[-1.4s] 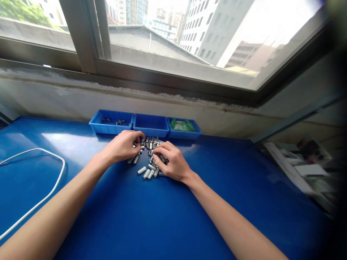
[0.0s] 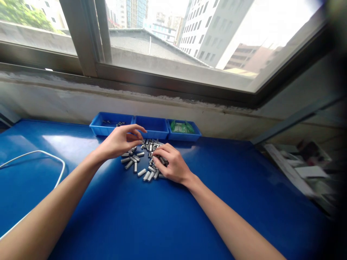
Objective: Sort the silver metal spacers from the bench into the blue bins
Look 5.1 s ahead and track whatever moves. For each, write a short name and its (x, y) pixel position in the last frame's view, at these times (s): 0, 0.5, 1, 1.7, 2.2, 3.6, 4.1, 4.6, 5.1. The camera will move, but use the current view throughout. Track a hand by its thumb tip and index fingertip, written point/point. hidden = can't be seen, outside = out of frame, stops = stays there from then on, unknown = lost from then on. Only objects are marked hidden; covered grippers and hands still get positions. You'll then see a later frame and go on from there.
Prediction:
small silver metal spacer: (143, 141) (118, 119) hidden hidden hidden hidden hidden hidden hidden
small silver metal spacer: hidden hidden hidden (145, 138) (138, 132) hidden hidden hidden hidden
small silver metal spacer: hidden hidden hidden hidden hidden hidden (145, 142) (141, 136) (121, 122)
left hand: (145, 142)/(147, 134) (119, 119)/(118, 118) (141, 142)/(145, 142) (147, 139)/(143, 139) (143, 131)/(136, 133) (142, 145)/(145, 146) (146, 142)/(145, 142) (142, 138)/(141, 136) (124, 119)/(122, 117)

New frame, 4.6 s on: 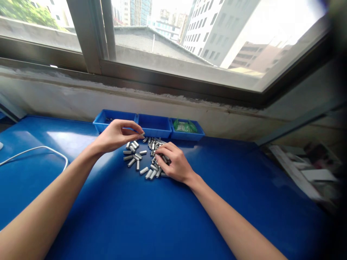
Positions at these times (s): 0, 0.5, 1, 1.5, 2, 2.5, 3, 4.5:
small silver metal spacer: (144, 134) (124, 120) hidden hidden hidden hidden hidden hidden
small silver metal spacer: hidden hidden hidden hidden (148, 142) (128, 123) hidden hidden
small silver metal spacer: hidden hidden hidden hidden hidden hidden (149, 150) (123, 121)
left hand: (145, 137)/(143, 134) (127, 117)/(125, 115) (146, 145)/(152, 145) (144, 145)/(146, 146) (146, 143)/(153, 138) (127, 123)/(130, 122) (149, 151)/(151, 149) (123, 121)/(125, 118)
right hand: (157, 156)/(154, 157) (160, 152)/(156, 150) (161, 150)/(158, 148) (160, 150)/(156, 149) stops

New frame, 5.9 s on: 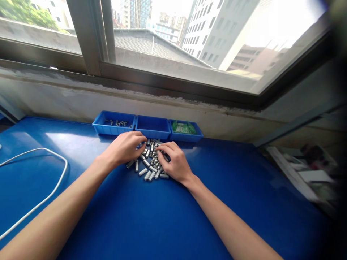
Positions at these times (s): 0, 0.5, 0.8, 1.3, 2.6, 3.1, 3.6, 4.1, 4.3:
left hand: (146, 144)/(147, 143) (148, 146)/(149, 145) (148, 146)/(149, 146) (150, 149)/(155, 147) (148, 146)/(153, 146) (146, 146)/(151, 148) (152, 145)/(148, 147) (148, 146)/(149, 144) (147, 144)/(150, 140)

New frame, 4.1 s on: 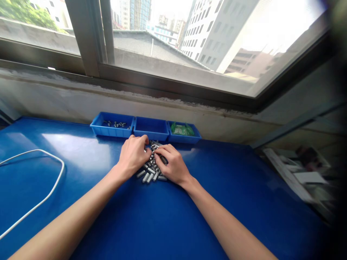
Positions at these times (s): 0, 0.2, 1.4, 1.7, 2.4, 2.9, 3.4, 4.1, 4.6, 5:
small silver metal spacer: hidden hidden hidden (149, 145) (143, 128) (127, 122) hidden hidden hidden hidden
left hand: (146, 148)/(148, 145) (145, 146)/(148, 142) (146, 146)/(151, 141) (147, 147)/(151, 143) (145, 129)/(142, 124) (128, 123)/(128, 121) (143, 147)/(151, 146) (146, 147)/(148, 147) stops
right hand: (156, 155)/(153, 155) (157, 155)/(153, 155) (157, 155)/(153, 154) (157, 155)/(153, 155) (157, 155)/(153, 155) (160, 151)/(156, 150) (162, 150)/(158, 144) (160, 150)/(157, 147) stops

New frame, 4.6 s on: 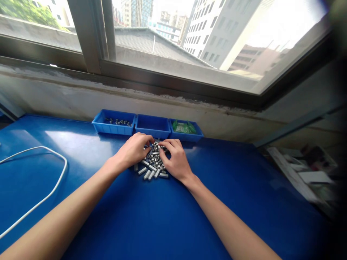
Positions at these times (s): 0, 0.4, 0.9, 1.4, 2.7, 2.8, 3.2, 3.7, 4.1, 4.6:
small silver metal spacer: hidden hidden (150, 143) (137, 121) hidden hidden hidden hidden hidden hidden
small silver metal spacer: hidden hidden hidden hidden hidden hidden (162, 159) (154, 152) (151, 152) (121, 123)
left hand: (149, 146)/(154, 144) (148, 146)/(152, 143) (149, 145)/(153, 141) (136, 123)/(140, 115) (151, 171)/(156, 151) (152, 170)/(155, 151) (154, 172)/(155, 151) (151, 158)/(153, 154) (151, 155)/(150, 151) (123, 123)/(120, 123)
right hand: (161, 148)/(157, 145) (161, 148)/(157, 145) (161, 148)/(157, 146) (162, 148)/(158, 145) (168, 171)/(162, 171) (167, 169)/(161, 170) (162, 162)/(161, 159) (156, 155)/(159, 148) (155, 154)/(159, 144) (164, 164)/(160, 162)

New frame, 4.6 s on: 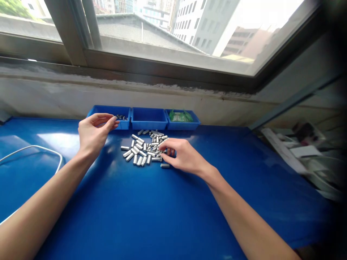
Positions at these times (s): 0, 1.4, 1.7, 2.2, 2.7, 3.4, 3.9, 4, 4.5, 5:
small silver metal spacer: hidden (159, 145) (160, 141) (150, 148) (146, 145) (131, 128) hidden hidden hidden hidden
small silver metal spacer: hidden hidden hidden hidden hidden hidden (160, 145) (159, 143) (152, 144) (152, 145)
left hand: (118, 117)/(115, 118) (143, 148)/(148, 143) (146, 150)/(149, 141) (151, 153)/(151, 150) (146, 147)/(143, 152) (133, 129)/(134, 132) (144, 140)/(145, 140) (144, 141)/(147, 139) (150, 149)/(154, 143) (148, 149)/(153, 146)
right hand: (164, 154)/(159, 153) (160, 149)/(159, 144) (158, 143)/(162, 140) (150, 150)/(155, 149) (153, 145)/(151, 143) (169, 159)/(166, 159) (159, 149)/(159, 146) (158, 147)/(157, 142) (152, 147)/(154, 143) (150, 151)/(159, 145)

